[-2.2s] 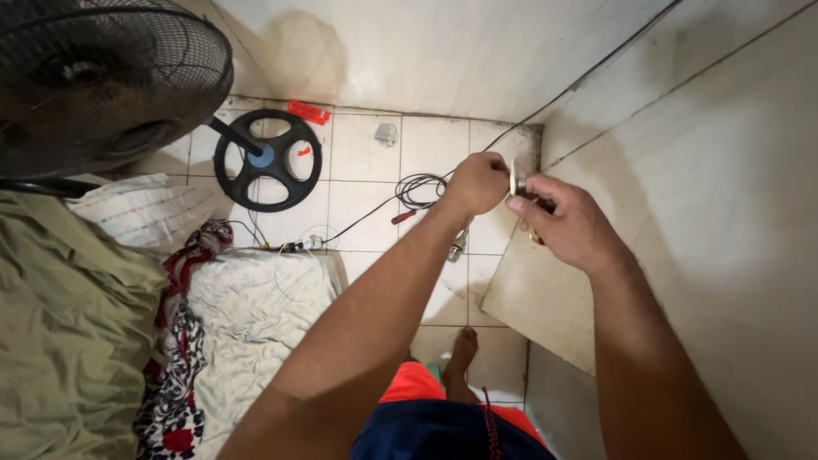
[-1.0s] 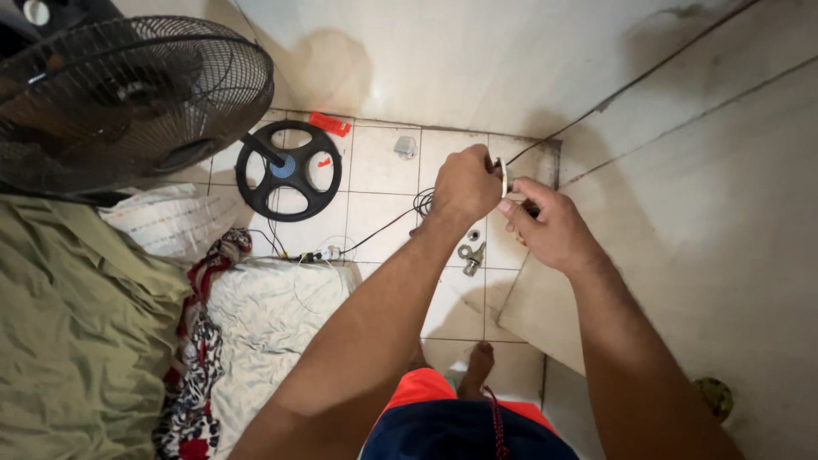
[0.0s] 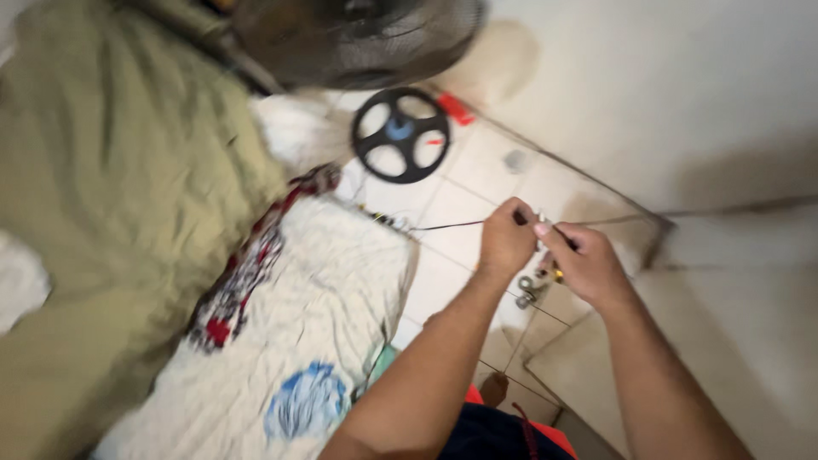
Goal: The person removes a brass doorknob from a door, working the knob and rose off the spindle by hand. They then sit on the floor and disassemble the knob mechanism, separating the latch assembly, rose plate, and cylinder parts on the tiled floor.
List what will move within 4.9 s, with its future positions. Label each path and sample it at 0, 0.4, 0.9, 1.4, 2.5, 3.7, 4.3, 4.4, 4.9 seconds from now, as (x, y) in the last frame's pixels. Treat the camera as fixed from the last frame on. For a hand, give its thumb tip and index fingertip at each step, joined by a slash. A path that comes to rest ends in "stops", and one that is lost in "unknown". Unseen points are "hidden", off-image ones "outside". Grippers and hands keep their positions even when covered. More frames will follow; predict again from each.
round silver rose plate: (538, 221) (471, 211) (410, 187) (483, 170) (615, 210) (547, 239) (552, 267) (551, 280) (542, 357)
brass doorknob: (557, 271) (491, 252) (430, 222) hidden (610, 241) hidden (549, 311) (552, 314) (549, 370)
left hand: (535, 217)/(531, 220) (464, 202)/(460, 211) (401, 181)/(396, 186) (479, 163)/(472, 181) (607, 206)/(600, 203) (541, 235)/(539, 236) (552, 258)/(549, 259) (552, 270)/(549, 271) (550, 358)/(552, 349)
right hand: (541, 230)/(541, 252) (469, 218)/(475, 233) (406, 195)/(409, 197) (479, 173)/(483, 176) (635, 214)/(613, 215) (532, 289)/(534, 300) (557, 303)/(551, 302) (563, 307)/(558, 303) (543, 361)/(539, 363)

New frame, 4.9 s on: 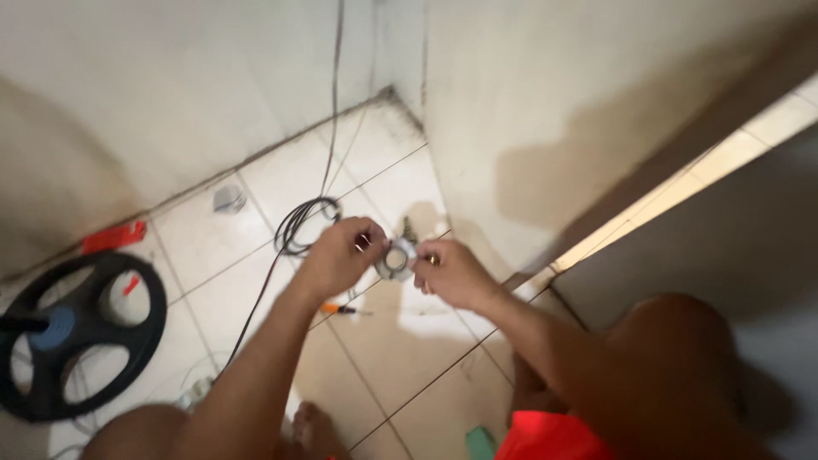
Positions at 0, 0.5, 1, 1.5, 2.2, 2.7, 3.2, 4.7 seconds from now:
round silver rose plate: (396, 259) (494, 315) (484, 303) (420, 323) (359, 234) (340, 211) (343, 203) (320, 213)
brass doorknob: (432, 261) hidden hidden hidden hidden (379, 204) (375, 188) (356, 203)
off-white door: (562, 115) (604, 71) (597, 76) (553, 111) (375, 133) stops
left hand: (391, 242)/(382, 232) (630, 221)/(548, 93) (605, 218)/(573, 102) (528, 228)/(507, 181) (352, 234)/(349, 231) (328, 194)/(333, 206) (332, 196)/(336, 189) (298, 213)/(303, 208)
right hand: (411, 263)/(415, 273) (488, 283)/(483, 280) (508, 303)/(503, 299) (437, 327)/(436, 324) (379, 238)/(382, 245) (372, 198)/(370, 189) (384, 168)/(373, 170) (330, 205)/(341, 210)

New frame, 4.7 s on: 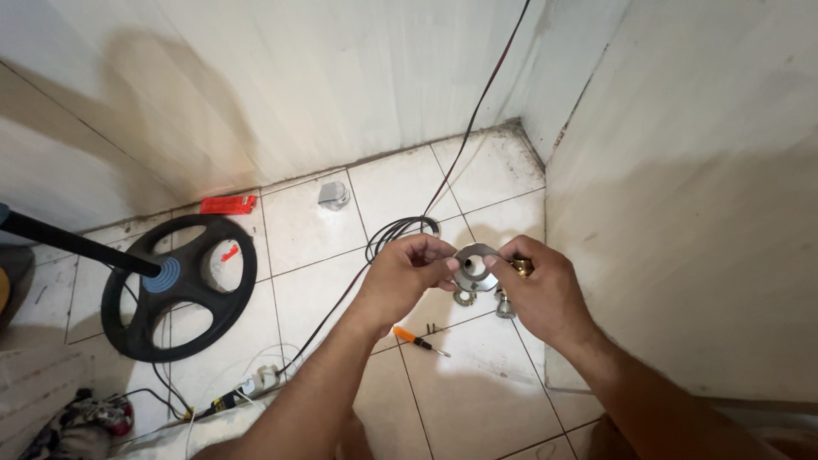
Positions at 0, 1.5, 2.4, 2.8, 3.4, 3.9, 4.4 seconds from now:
round silver rose plate: (476, 267) (469, 272) (479, 265) (478, 272) (478, 279) (477, 280) (470, 284)
brass doorknob: (520, 267) (512, 274) (504, 284) (500, 289) (498, 293) (497, 296) hidden
left hand: (455, 262)/(459, 257) (452, 272)/(436, 272) (450, 252)/(465, 259) (467, 277)/(472, 279) (467, 291)/(459, 292) (461, 283)/(463, 284) (462, 291)/(449, 295)
right hand: (489, 260)/(498, 268) (480, 267)/(493, 263) (487, 282)/(494, 263) (456, 304)/(473, 237) (464, 307)/(475, 246) (469, 306)/(469, 249) (466, 312)/(463, 258)

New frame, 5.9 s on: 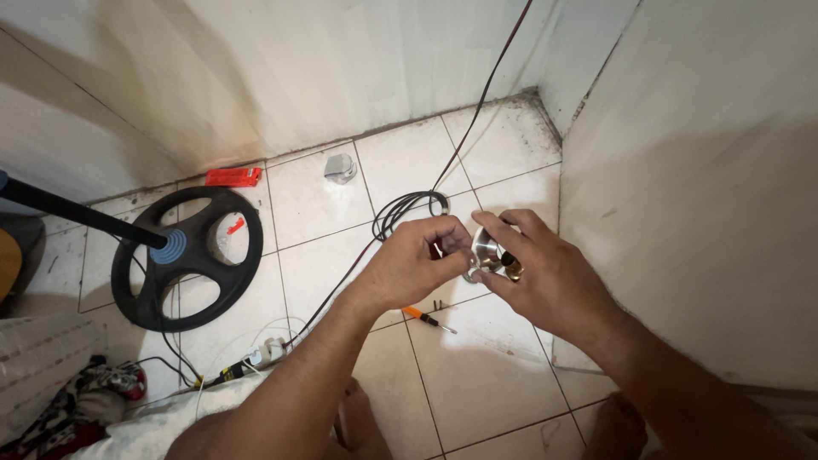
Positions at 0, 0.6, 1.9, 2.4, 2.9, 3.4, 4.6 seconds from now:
round silver rose plate: (487, 250) (485, 253) (479, 254) (492, 245) (483, 253) (481, 261) (498, 280)
brass doorknob: (511, 266) (510, 272) (501, 280) (516, 267) (507, 277) (507, 285) (543, 321)
left hand: (467, 260)/(462, 259) (476, 262)/(452, 265) (474, 259)/(455, 261) (476, 254)/(470, 252) (476, 261)/(454, 265) (479, 273)/(470, 268) (479, 285)/(481, 266)
right hand: (479, 281)/(476, 217) (483, 283)/(479, 225) (482, 288)/(479, 227) (484, 272)/(491, 213) (480, 287)/(481, 225) (491, 298)/(476, 238) (495, 305)/(483, 295)

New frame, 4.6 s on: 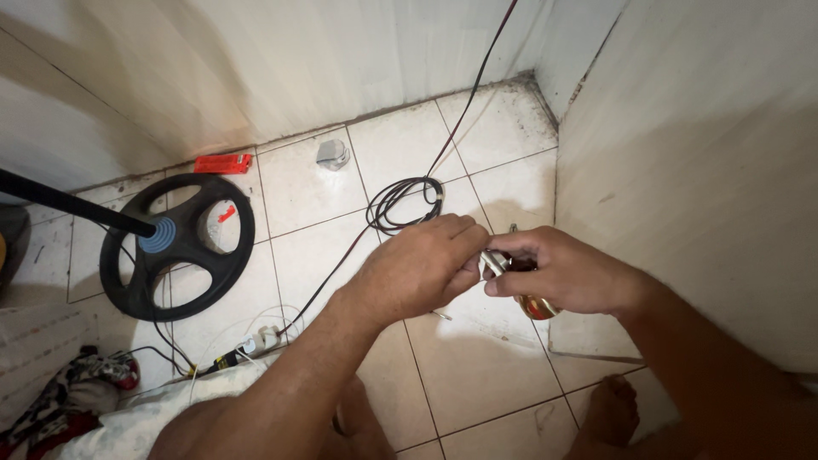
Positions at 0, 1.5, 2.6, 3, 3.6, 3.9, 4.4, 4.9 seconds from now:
round silver rose plate: (492, 263) (497, 268) (492, 266) (491, 255) (497, 248) (493, 247) (485, 245) (487, 246)
brass doorknob: (538, 304) (540, 309) (522, 274) (518, 267) (527, 266) (522, 266) (509, 264) (510, 264)
left hand: (473, 268)/(475, 248) (478, 279)/(485, 270) (464, 265)/(477, 246) (475, 245)/(470, 237) (474, 233)/(485, 224) (477, 260)/(478, 244) (474, 252)/(461, 253) (473, 254)/(466, 252)
right hand: (489, 289)/(477, 279) (486, 298)/(481, 288) (480, 296)/(477, 257) (484, 286)/(473, 229) (484, 283)/(482, 212) stops

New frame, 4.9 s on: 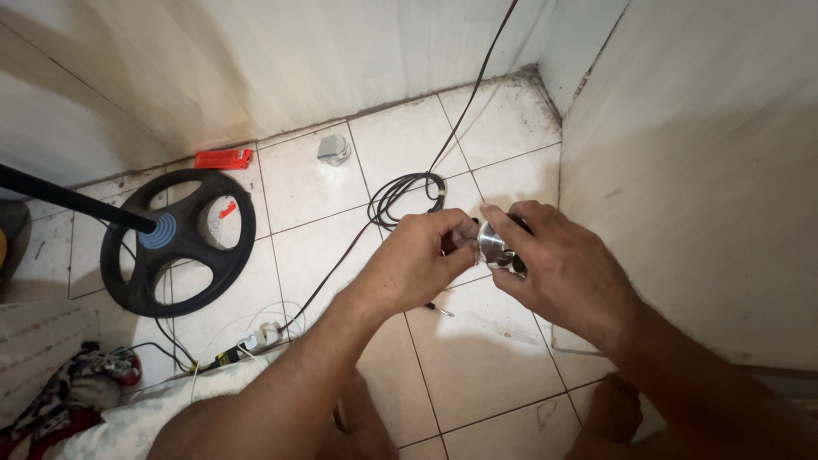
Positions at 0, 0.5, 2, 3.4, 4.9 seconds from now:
round silver rose plate: (492, 244) (486, 250) (504, 246) (507, 235) (508, 244)
brass doorknob: (516, 263) hidden (523, 263) (521, 285) (527, 298)
left hand: (478, 252)/(471, 250) (485, 265)/(457, 259) (483, 239)/(475, 250) (461, 221)/(465, 221) (464, 218)/(448, 237)
right hand: (498, 272)/(488, 209) (496, 289)/(485, 224) (477, 272)/(510, 224) (506, 249)/(494, 225) (504, 259)/(499, 262)

